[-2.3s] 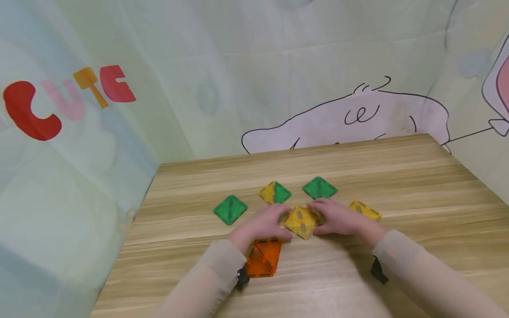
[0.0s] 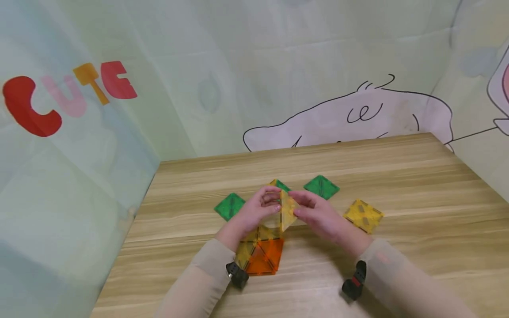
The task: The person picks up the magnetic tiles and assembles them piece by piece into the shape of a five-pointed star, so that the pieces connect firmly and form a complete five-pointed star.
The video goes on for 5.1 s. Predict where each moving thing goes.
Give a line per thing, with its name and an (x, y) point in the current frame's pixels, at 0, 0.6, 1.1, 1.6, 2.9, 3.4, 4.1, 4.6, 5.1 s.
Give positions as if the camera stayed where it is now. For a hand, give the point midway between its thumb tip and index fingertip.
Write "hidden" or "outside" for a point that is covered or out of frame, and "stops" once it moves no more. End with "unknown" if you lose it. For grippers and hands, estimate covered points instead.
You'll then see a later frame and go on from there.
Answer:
yellow magnetic tile pair: (287, 210) (277, 215) (272, 224) stops
yellow magnetic tile pair: (363, 216) (363, 216) (363, 216) (363, 216) (363, 216) (363, 216) (363, 216) (362, 214) (352, 217)
left hand: (272, 197) (264, 199) (265, 206) (266, 208) (264, 210) (274, 200) (320, 201) (336, 212) (335, 215)
right hand: (281, 201) (272, 203) (269, 210) (268, 213) (271, 214) (295, 206) (331, 200) (346, 208) (342, 214)

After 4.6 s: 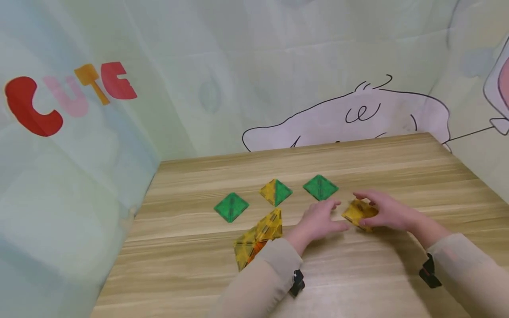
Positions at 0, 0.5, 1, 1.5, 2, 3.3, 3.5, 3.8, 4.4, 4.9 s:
yellow magnetic tile pair: (360, 213) (350, 216) (347, 217) (343, 219) (340, 217) (297, 225) (292, 227) (284, 235) (278, 251) (278, 252)
left hand: (335, 211) (334, 214) (329, 217) (328, 218) (325, 214) (281, 209) (275, 211) (269, 219) (263, 239) (260, 242)
right hand: (345, 207) (341, 213) (344, 217) (338, 219) (335, 207) (291, 208) (286, 210) (277, 217) (269, 234) (267, 235)

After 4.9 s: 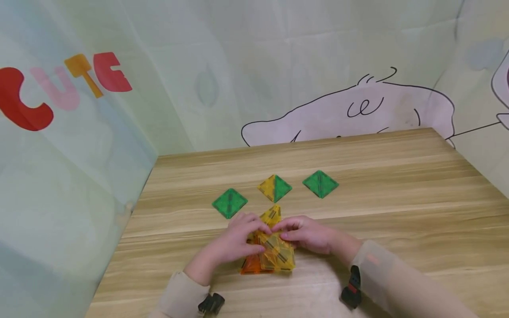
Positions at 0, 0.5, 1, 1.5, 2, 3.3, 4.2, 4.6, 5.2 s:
yellow magnetic tile pair: (277, 251) (278, 252) (279, 254) (282, 253) (282, 251) (284, 242) (286, 239) (291, 241) (291, 241)
green magnetic tile pair: (321, 184) (321, 184) (321, 184) (321, 184) (321, 184) (319, 184) (326, 202) stops
orange and yellow magnetic tile assembly: (252, 263) (252, 263) (252, 263) (252, 263) (252, 263) (260, 256) (264, 255) (274, 255) (274, 255)
left hand: (259, 240) (258, 242) (257, 244) (257, 244) (257, 242) (258, 235) (261, 227) (277, 205) (301, 196)
right hand: (266, 233) (265, 233) (266, 233) (265, 231) (273, 232) (310, 195) (318, 211) (324, 203) (327, 203)

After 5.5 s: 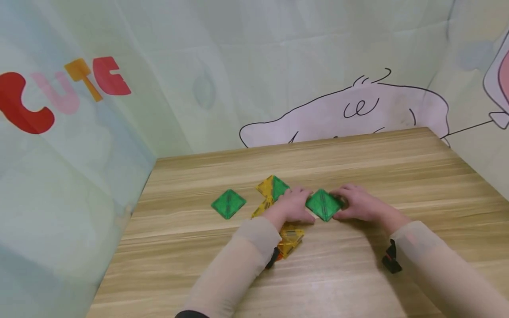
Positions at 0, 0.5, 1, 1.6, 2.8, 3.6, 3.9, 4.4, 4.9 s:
green magnetic tile pair: (323, 205) (321, 207) (319, 203) (305, 197) (286, 218) (273, 232) (268, 231) (265, 245) (266, 264)
left hand: (304, 203) (304, 205) (304, 201) (290, 195) (267, 216) (256, 227) (254, 227) (252, 243) (252, 250)
right hand: (320, 205) (317, 207) (316, 192) (302, 191) (277, 212) (264, 227) (259, 225) (256, 241) (255, 252)

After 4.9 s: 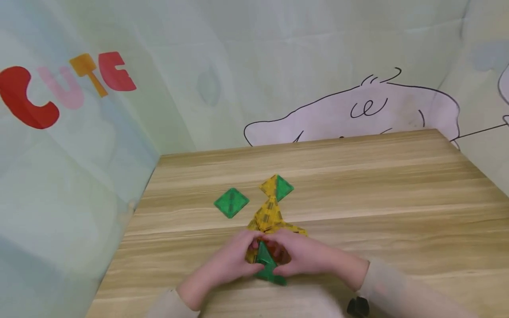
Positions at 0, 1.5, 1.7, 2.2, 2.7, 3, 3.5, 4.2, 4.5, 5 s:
green magnetic tile pair: (268, 265) (267, 264) (268, 261) (270, 250) (271, 244) (270, 246) (271, 253) (272, 245) (271, 251) (268, 254)
left hand: (254, 250) (255, 250) (256, 245) (257, 237) (263, 239) (264, 241) (264, 247) (255, 236) (258, 245) (260, 250)
right hand: (257, 253) (256, 250) (258, 248) (257, 235) (259, 231) (259, 232) (262, 236) (266, 228) (264, 232) (261, 236)

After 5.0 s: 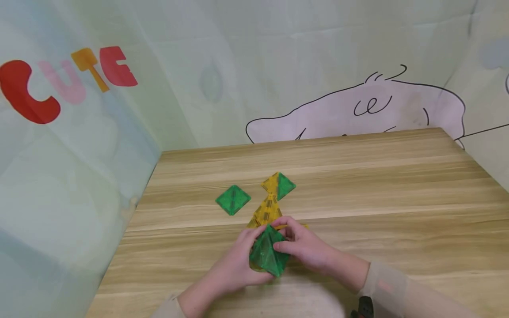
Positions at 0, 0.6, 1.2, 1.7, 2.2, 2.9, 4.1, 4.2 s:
left hand: (262, 248) (259, 249) (260, 253) (262, 253) (262, 253) (257, 245) (219, 201) (219, 200)
right hand: (262, 234) (262, 248) (263, 254) (264, 254) (267, 256) (265, 242) (250, 189) (248, 188)

